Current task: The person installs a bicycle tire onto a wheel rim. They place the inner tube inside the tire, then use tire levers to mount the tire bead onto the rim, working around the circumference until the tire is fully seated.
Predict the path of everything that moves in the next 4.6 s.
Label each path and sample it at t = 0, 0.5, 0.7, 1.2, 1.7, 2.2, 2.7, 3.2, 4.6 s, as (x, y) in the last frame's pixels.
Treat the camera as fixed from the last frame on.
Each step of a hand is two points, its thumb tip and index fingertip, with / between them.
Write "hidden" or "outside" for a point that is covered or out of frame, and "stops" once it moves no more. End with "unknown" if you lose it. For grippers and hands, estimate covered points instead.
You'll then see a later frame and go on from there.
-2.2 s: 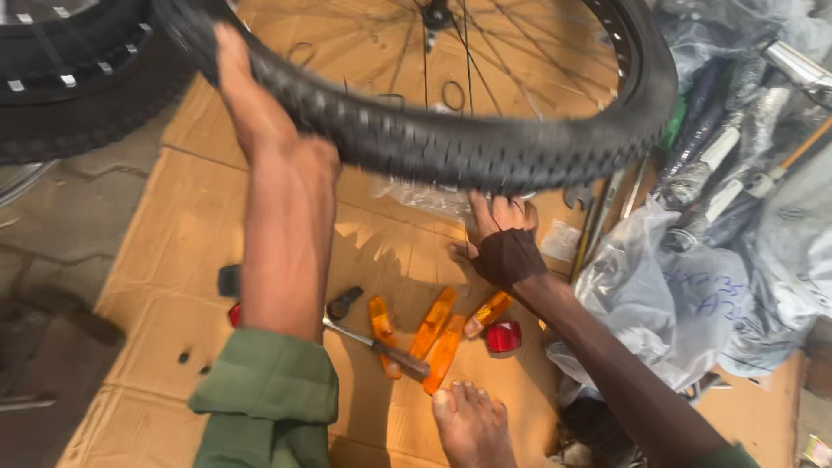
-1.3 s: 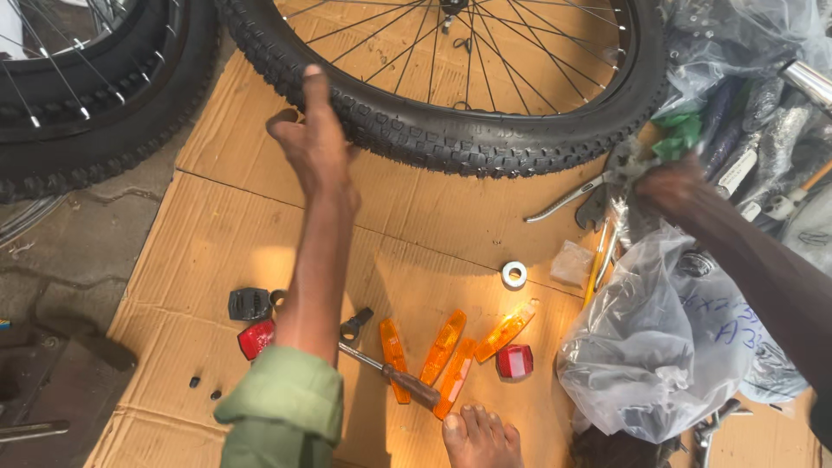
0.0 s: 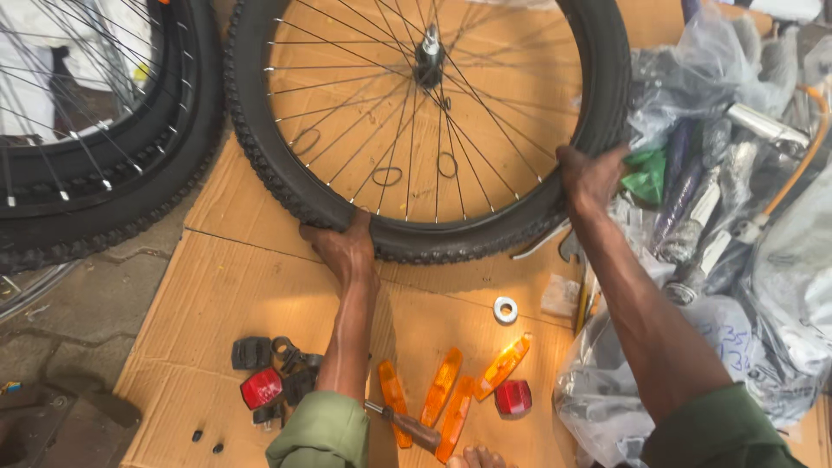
bicycle wheel with black knobby tire: (429, 65) (416, 61) (404, 53) (416, 64) (408, 139) (422, 145) (419, 148) (429, 131) (430, 150)
translucent plastic bag with blue writing: (637, 371) (637, 371) (637, 371) (637, 371) (624, 364) (646, 373) (653, 364) (653, 365) (644, 350)
left hand: (364, 206)/(306, 219) (312, 163)/(262, 171) (362, 185)/(318, 202) (338, 177)/(278, 204) (339, 198)/(269, 208) (416, 259)/(380, 224) (443, 274)/(416, 229) (441, 277)/(418, 224) (555, 346)/(554, 344)
right hand: (561, 148)/(628, 139) (558, 134)/(583, 131) (572, 125)/(600, 137) (566, 125)/(616, 101) (621, 243)/(619, 241) outside (635, 450)/(639, 432) (640, 444)/(644, 420) (575, 413)/(591, 377)

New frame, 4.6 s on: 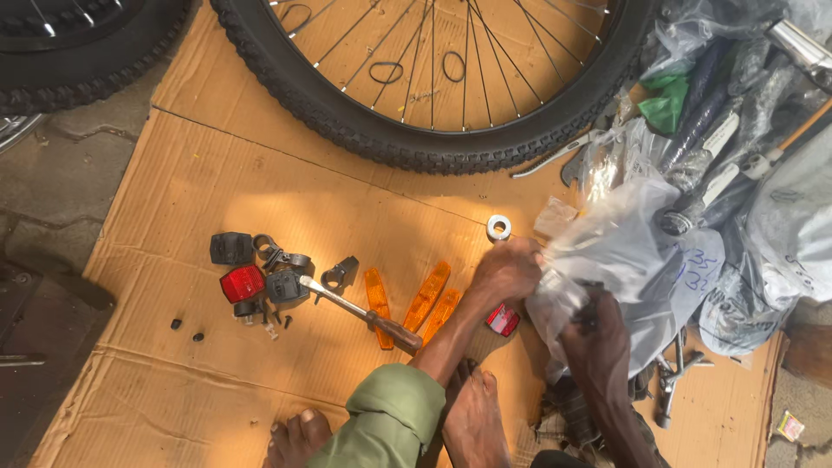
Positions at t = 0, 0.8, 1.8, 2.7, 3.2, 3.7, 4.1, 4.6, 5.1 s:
black rubber inner tube: hidden (704, 237) (460, 168) (437, 115) (449, 115) (403, 108) (442, 116) (412, 91) (486, 112)
translucent plastic bag with blue writing: (624, 266) (632, 303) (621, 278) stops
thin black rubber band: hidden hidden (449, 230) (453, 177) (445, 166) hidden hidden hidden hidden
left hand: (541, 259)/(539, 259) (577, 241)/(566, 233) (469, 160)/(462, 157) (445, 107)/(426, 100) (461, 121)/(451, 102) (429, 102)/(411, 103) (433, 107)/(462, 81) (458, 121)/(434, 88) (435, 38)/outside
right hand: (551, 316)/(571, 286) outside/(806, 195) (494, 130)/(498, 120) (526, 178)/(515, 154) (461, 173)/(464, 176) (471, 233)/(460, 224) (519, 167)/(510, 155) (635, 118)/(670, 86) (599, 44)/outside

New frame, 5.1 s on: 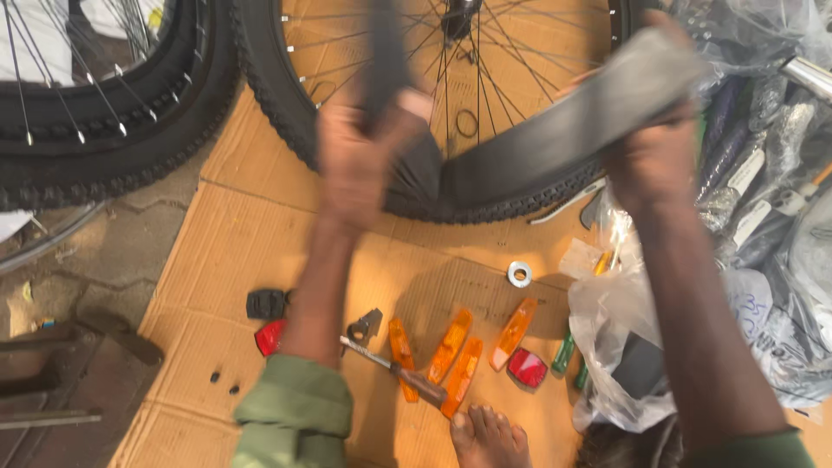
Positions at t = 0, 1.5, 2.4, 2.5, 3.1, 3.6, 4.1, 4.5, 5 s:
bicycle wheel with black knobby tire: (456, 23) (456, 23) (456, 23) (456, 23) (456, 23) (447, 12) (431, 29) (438, 22) (457, 40)
black rubber inner tube: (481, 175) (430, 107) (261, 42) (243, 35) (438, 186) (445, 180) (434, 174) (439, 180) (487, 164)
small black valve cap: hidden (409, 50) hidden hidden (430, 155) (433, 163) (423, 171) (423, 163) (468, 137)
left hand: (422, 120)/(399, 79) (343, 68)/outside unknown
right hand: (587, 107)/(630, 55) (643, 1)/outside unknown

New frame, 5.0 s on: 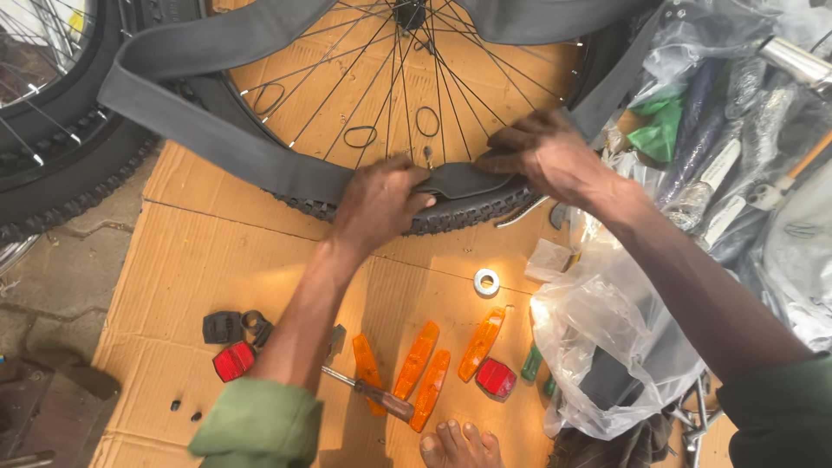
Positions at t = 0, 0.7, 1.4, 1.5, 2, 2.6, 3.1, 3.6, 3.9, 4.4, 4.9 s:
black rubber inner tube: (449, 181) (421, 187) (423, 189) (421, 183) (423, 189) (426, 185) (422, 184) (429, 176) (462, 186) (456, 192) (452, 197)
small black valve cap: (426, 152) (420, 159) hidden hidden hidden hidden hidden (440, 160) (418, 194) (382, 249) (346, 305)
left hand: (424, 191)/(420, 169) (432, 199)/(406, 176) (438, 189)/(416, 169) (435, 188)/(417, 172) (438, 191)/(419, 177) (438, 190)/(422, 173) (438, 189)/(419, 176) (437, 185)/(423, 164) (442, 163)/(434, 164) (435, 161)/(433, 162) (445, 182)/(428, 175)
right hand: (515, 176)/(476, 159) (414, 169)/(431, 161) (419, 165)/(437, 169) (419, 161)/(449, 164) (429, 169)/(431, 161) (424, 169)/(426, 167) (426, 174)/(426, 165) (441, 160)/(432, 151) (424, 302)/(422, 299) (340, 355)/(338, 344) (439, 159)/(438, 151)

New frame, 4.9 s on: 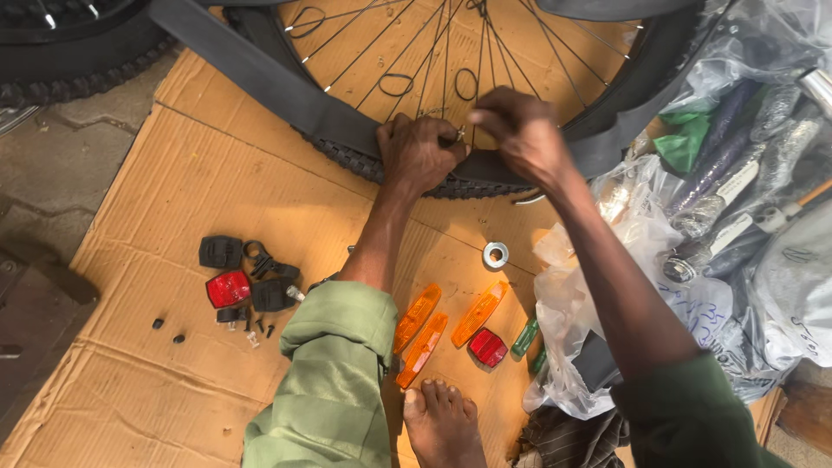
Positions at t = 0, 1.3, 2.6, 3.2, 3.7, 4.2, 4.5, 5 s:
black rubber inner tube: (473, 164) (452, 148) stops
left hand: (471, 147)/(454, 138) (471, 164)/(454, 151) (472, 165)/(453, 147) (472, 164)/(455, 148) (472, 164)/(452, 146) (473, 166)/(455, 152) (473, 165)/(454, 150) (433, 152)/(440, 124)
right hand: (475, 120)/(474, 113) (460, 134)/(457, 134) (457, 136)/(455, 135) (457, 138)/(452, 139) (460, 125)/(462, 136) (457, 128)/(451, 135) (462, 138)/(453, 136) (440, 215)/(436, 206)

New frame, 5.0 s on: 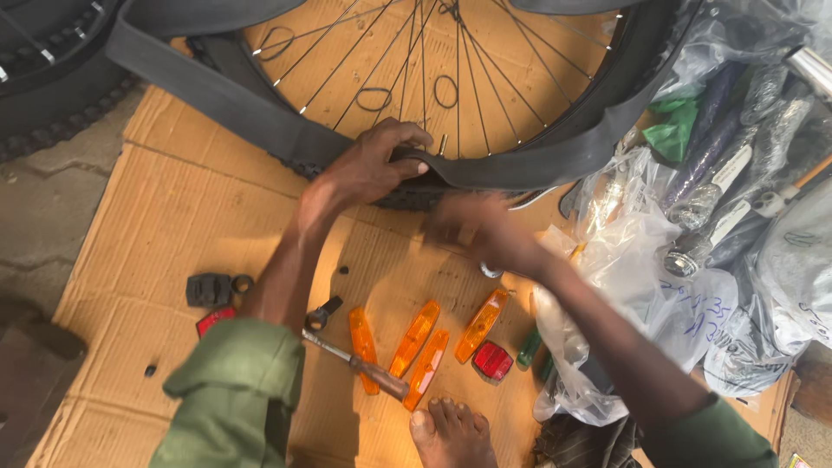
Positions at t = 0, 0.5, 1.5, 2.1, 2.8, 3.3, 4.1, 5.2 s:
bicycle wheel with black knobby tire: (433, 8) (433, 8) (433, 8) (417, 23) (411, 21) (414, 18) (424, 19) (417, 20)
black rubber inner tube: (445, 168) (426, 146) (427, 126) (439, 155) (426, 142) (432, 146) (431, 162) (431, 158)
left hand: (424, 170)/(428, 141) (413, 136)/(414, 127) (401, 143)/(411, 126) (411, 158)/(413, 151) (393, 154)/(406, 130) (398, 165)/(415, 145) (413, 187)/(412, 165) (409, 179)/(411, 148)
right hand: (437, 237)/(432, 228) (444, 211)/(435, 171) (450, 180)/(450, 129) (457, 195)/(459, 161) (445, 186)/(436, 142) (436, 190)/(440, 158) (435, 190)/(447, 172) (446, 183)/(434, 161)

